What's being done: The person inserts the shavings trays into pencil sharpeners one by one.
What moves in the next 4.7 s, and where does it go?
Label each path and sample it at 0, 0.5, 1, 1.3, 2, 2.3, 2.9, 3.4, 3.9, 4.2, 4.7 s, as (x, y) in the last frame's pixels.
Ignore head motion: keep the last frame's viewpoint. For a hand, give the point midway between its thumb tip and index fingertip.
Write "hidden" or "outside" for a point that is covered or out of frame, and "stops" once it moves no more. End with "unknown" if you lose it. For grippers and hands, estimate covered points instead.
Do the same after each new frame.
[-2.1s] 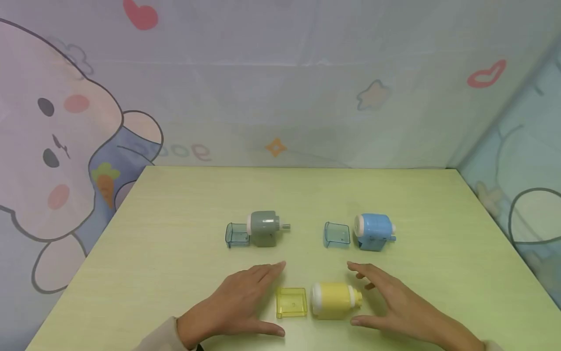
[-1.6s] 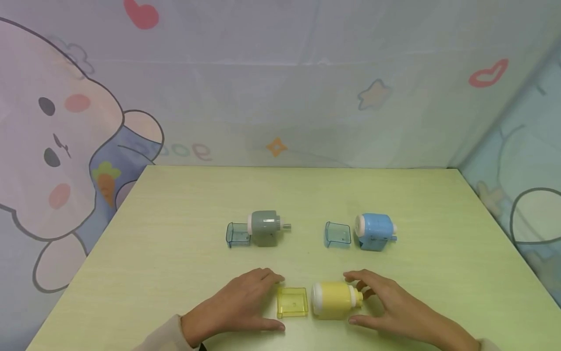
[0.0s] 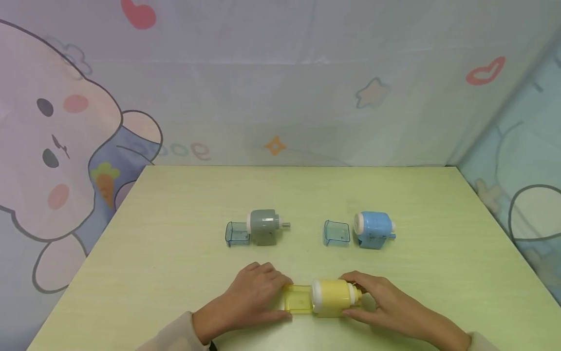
left hand: (298, 290) (301, 289) (304, 290) (309, 291) (312, 291) (312, 291) (315, 293) (322, 288) (323, 289) (324, 290) (307, 268)

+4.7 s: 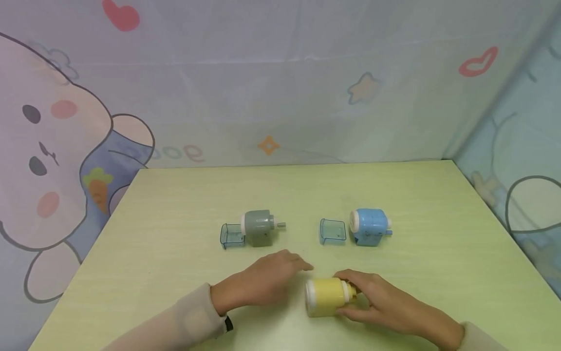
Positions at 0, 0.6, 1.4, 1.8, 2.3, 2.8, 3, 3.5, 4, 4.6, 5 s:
transparent blue shavings tray: (332, 231) (332, 231) (332, 231) (333, 231) (334, 231) (336, 230) (336, 230) (340, 230) (343, 230) stops
left hand: (303, 268) (322, 236) (330, 227) (332, 225) (333, 224) (332, 223) (333, 225) (338, 226) (340, 225) (345, 225) unknown
right hand: (338, 287) (363, 249) (379, 221) stops

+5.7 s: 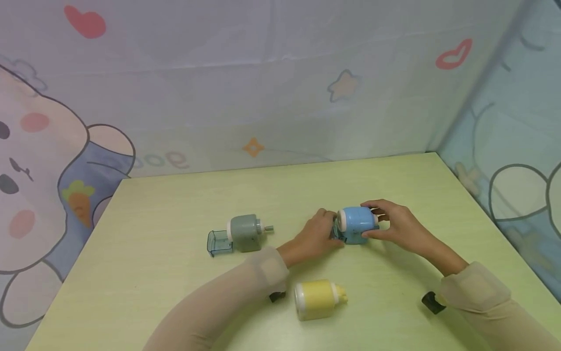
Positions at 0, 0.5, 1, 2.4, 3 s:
left hand: (343, 225) (346, 227) (346, 227) (348, 222) (331, 214)

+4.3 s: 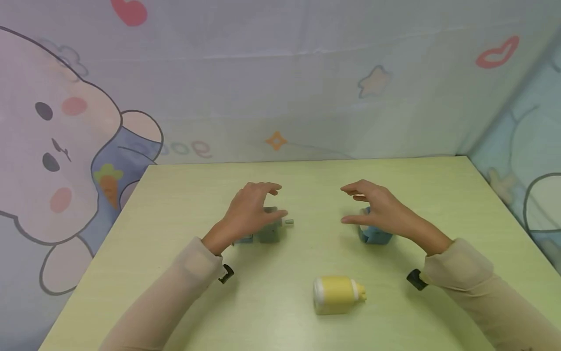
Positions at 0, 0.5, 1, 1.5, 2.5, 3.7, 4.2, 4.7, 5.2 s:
transparent gray-green shavings tray: (244, 239) (244, 239) (244, 239) (244, 239) (244, 239) (242, 230) (244, 229) (246, 229) (249, 229)
left hand: (292, 199) (273, 202) (262, 210) (253, 217) (253, 224) (251, 229) (252, 229) (255, 229) (259, 229)
right hand: (346, 204) (335, 204) (323, 205) (314, 207) (297, 211) (284, 216) stops

